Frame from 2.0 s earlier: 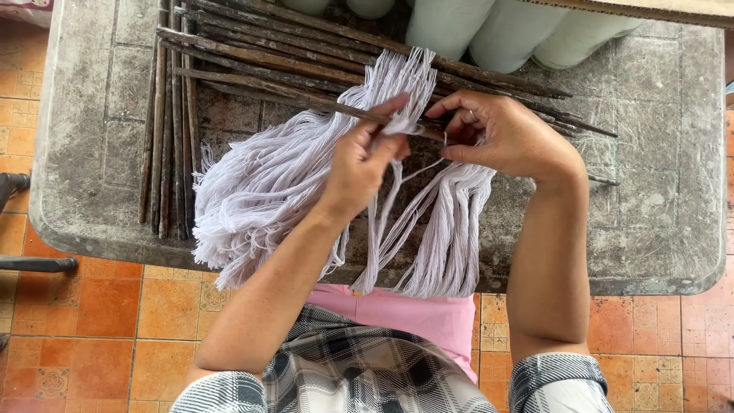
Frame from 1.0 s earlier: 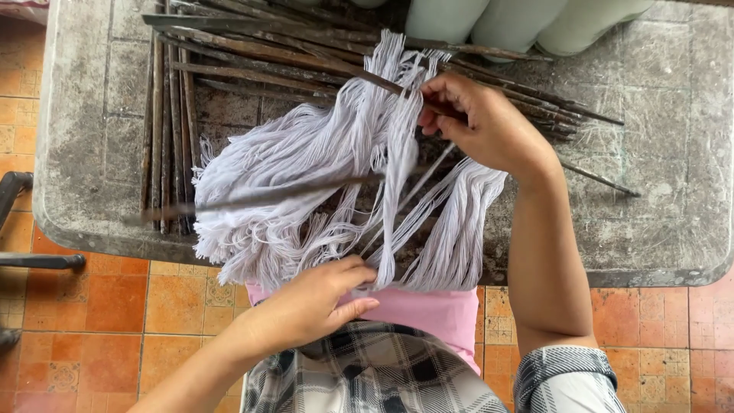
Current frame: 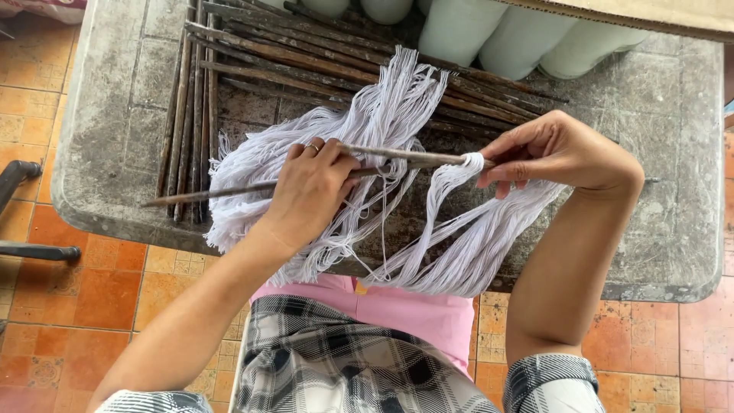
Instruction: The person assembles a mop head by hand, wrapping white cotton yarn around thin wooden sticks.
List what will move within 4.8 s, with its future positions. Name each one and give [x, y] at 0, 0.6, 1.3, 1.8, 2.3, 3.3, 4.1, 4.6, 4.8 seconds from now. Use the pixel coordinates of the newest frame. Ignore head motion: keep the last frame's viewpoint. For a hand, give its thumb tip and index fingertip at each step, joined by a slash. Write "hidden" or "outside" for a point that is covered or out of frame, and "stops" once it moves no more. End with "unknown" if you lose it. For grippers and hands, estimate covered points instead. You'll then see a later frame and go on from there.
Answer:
long pointed brown wooden stick: [495, 164] [473, 136] [481, 131] [474, 130] stops
thin dark wooden stick: [344, 174] [385, 68] [400, 76] stops
small bundle of white yarn: [429, 218] [422, 207] [425, 197] [429, 199] [428, 200] [421, 200] [419, 201] stops
left hand: [359, 177]/[353, 168] [405, 96]/[423, 41] [433, 152]/[426, 145] [428, 150]/[425, 148] [434, 156]/[427, 139] [432, 152]/[427, 151] [430, 153]/[420, 157] [433, 146]/[410, 146] [433, 153]/[428, 136]
right hand: [501, 179]/[477, 162] [466, 149]/[447, 126] [436, 133]/[441, 100] [438, 134]/[438, 107] [438, 135]/[439, 109] [442, 139]/[445, 105] stops

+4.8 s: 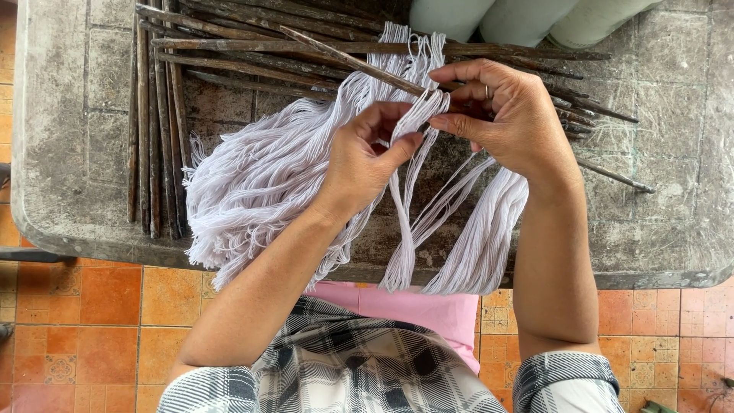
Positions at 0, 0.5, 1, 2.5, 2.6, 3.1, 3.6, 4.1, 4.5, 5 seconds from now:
long pointed brown wooden stick: [466, 109] [466, 110] [458, 113] [485, 107] [484, 110] [490, 91] [497, 90] [563, 169] [667, 322] outside
slender brown wooden stick: hidden hidden hidden [150, 70] [105, 73] [80, 206] [110, 168] [374, 142] [337, 29] [382, 33]
large bunch of white yarn loops: [486, 233] [486, 234] [478, 222] [492, 206] [488, 216] [486, 240] [496, 232] [498, 262] [566, 344] [571, 362]
small bundle of white yarn: [401, 193] [401, 193] [390, 197] [392, 193] [392, 191] [401, 205] [411, 193] [404, 215] [405, 176] [375, 167]
left hand: [420, 137]/[414, 117] [421, 141]/[412, 142] [412, 145]/[413, 163] [128, 75]/[142, 77] [83, 88]/[45, 46] [139, 201]/[124, 208] [183, 156]/[149, 167] [353, 160]/[375, 148] [300, 44]/[337, 18] [392, 324]/[372, 285]
right hand: [431, 122]/[433, 78] [430, 125]/[432, 77] [426, 127]/[427, 91] [449, 121]/[443, 87] [450, 120]/[445, 85] [475, 107]/[473, 68] [486, 107]/[480, 71] [469, 143]/[460, 116] [619, 326]/[612, 276] outside

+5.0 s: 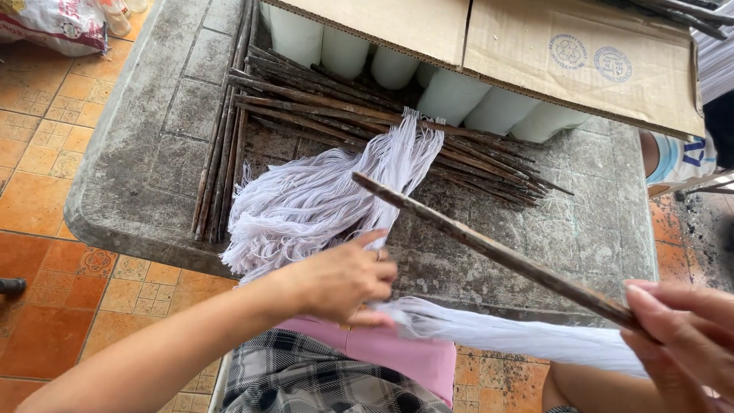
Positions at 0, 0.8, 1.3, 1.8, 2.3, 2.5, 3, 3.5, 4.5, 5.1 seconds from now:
long pointed brown wooden stick: [677, 338] [423, 168] [421, 149] [423, 153] [407, 150] [413, 146] [409, 147] [419, 147] [412, 148] [423, 144]
large bunch of white yarn loops: [528, 337] [413, 269] [426, 238] [427, 231] [426, 233] [434, 231] [450, 234] [443, 238] stops
small bundle of white yarn: hidden hidden hidden hidden hidden [400, 217] [429, 215] [394, 231] [401, 227] [408, 222]
left hand: [393, 328]/[374, 302] [423, 247]/[393, 257] [390, 123]/[400, 133] [426, 177]/[426, 173] [428, 181]/[424, 179] [410, 152]/[416, 162] [425, 240]/[420, 270] [345, 364]/[335, 342] [443, 191]/[438, 194] [436, 184]/[430, 167]
right hand: [631, 341]/[629, 293] [413, 177]/[401, 155] [450, 173]/[447, 160] [442, 175]/[437, 155] [449, 178]/[435, 153] [460, 182]/[444, 161] [442, 174]/[435, 157] [445, 171]/[429, 145] [431, 169]/[429, 147] [437, 169]/[437, 147]

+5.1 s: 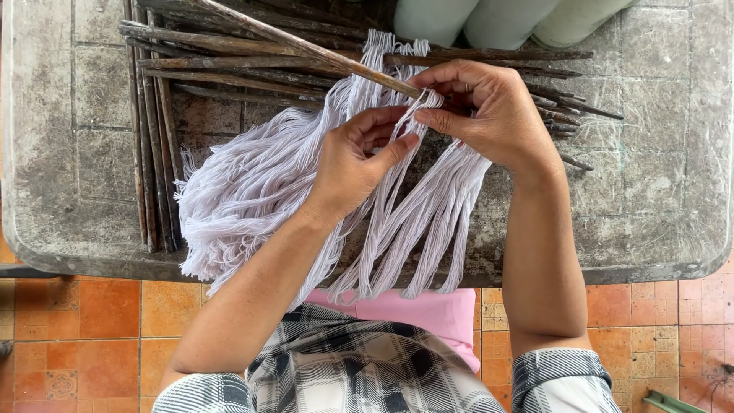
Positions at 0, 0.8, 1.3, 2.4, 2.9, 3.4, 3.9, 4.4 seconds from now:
long pointed brown wooden stick: [390, 83] [388, 84] [387, 86] [382, 95] [398, 91] [403, 92] stops
left hand: [416, 140]/[408, 112] [413, 140]/[406, 135] [395, 134]/[401, 130] [405, 139]/[399, 141] [402, 139]/[392, 142] [400, 134]/[392, 138] [406, 137]/[402, 144] [409, 139]/[395, 148]
right hand: [415, 118]/[412, 84] [414, 119]/[411, 81] [417, 123]/[414, 83] [412, 138]/[405, 80] [413, 127]/[415, 76] [420, 130]/[419, 79] stops

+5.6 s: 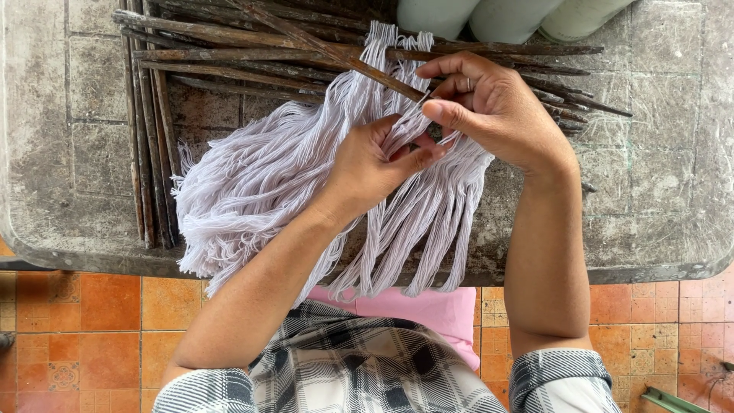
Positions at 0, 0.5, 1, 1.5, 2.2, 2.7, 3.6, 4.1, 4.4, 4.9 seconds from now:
long pointed brown wooden stick: [407, 91] [407, 91] [405, 92] [406, 92] [401, 94] [400, 93] [396, 82] [406, 90] [404, 95] [395, 91]
large bunch of white yarn loops: [434, 216] [433, 216] [433, 216] [434, 216] [434, 215] [436, 219] [428, 236] [415, 235] [417, 234] [417, 228]
small bundle of white yarn: [377, 197] [376, 198] [375, 198] [375, 198] [374, 197] [363, 196] [348, 229] [346, 205] [346, 204] [349, 200]
left hand: [443, 153]/[431, 151] [441, 143]/[438, 144] [437, 139]/[438, 134] [438, 148]/[436, 138] [435, 150]/[431, 137] [399, 123]/[405, 123] [325, 375]/[297, 373] [216, 355]/[229, 297] [221, 280]/[235, 242] [49, 209]/[62, 217]
right hand: [427, 108]/[418, 74] [426, 119]/[415, 78] [428, 129]/[414, 78] [430, 126]/[416, 78] [426, 131]/[413, 84] [438, 132]/[422, 93] [438, 121]/[379, 65] [427, 123]/[377, 67] [434, 121]/[380, 72] [421, 118]/[380, 75]

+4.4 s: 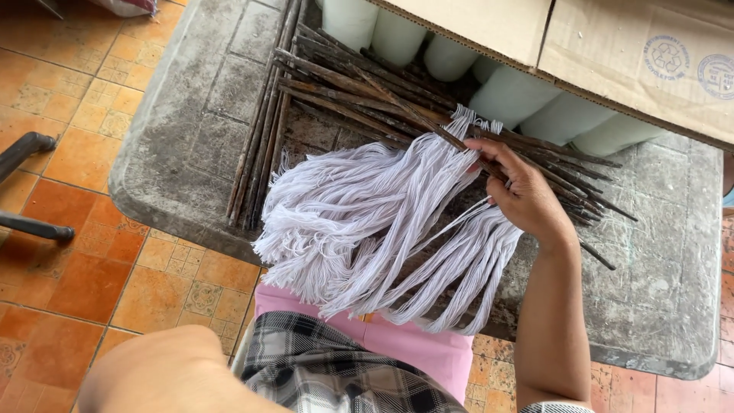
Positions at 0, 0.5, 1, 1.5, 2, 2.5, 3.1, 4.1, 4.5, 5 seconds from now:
long pointed brown wooden stick: [481, 161] [470, 156] [472, 168] [469, 170] [502, 159] [523, 168] [524, 156] [517, 163] [513, 169] [518, 175]
grey-brown wooden stick: hidden hidden [258, 99] [241, 132] [362, 149] [265, 151] hidden [277, 127] [276, 130] [269, 126]
large bunch of white yarn loops: [464, 266] [461, 264] [460, 269] [461, 276] [473, 271] [501, 275] [497, 274] [500, 277] stops
small bundle of white yarn: [411, 229] [408, 229] [408, 227] [407, 234] [422, 244] [446, 242] [446, 241] [442, 242] stops
left hand: [374, 239]/[390, 216] [289, 161]/[292, 169] [272, 93]/[251, 70] [253, 102]/[255, 80] [306, 204]/[339, 153] [353, 158]/[336, 150] [227, 162]/[239, 159] [282, 116]/[296, 126] [392, 146]/[399, 151] [403, 147]/[412, 151]
right hand: [496, 184]/[469, 141] [484, 181]/[463, 143] [473, 188]/[462, 147] [470, 190]/[463, 151] [500, 182]/[509, 167] [534, 194]/[533, 169] [539, 189]/[539, 164] [532, 192]/[530, 168] [526, 196]/[529, 174] [527, 196]/[529, 176]

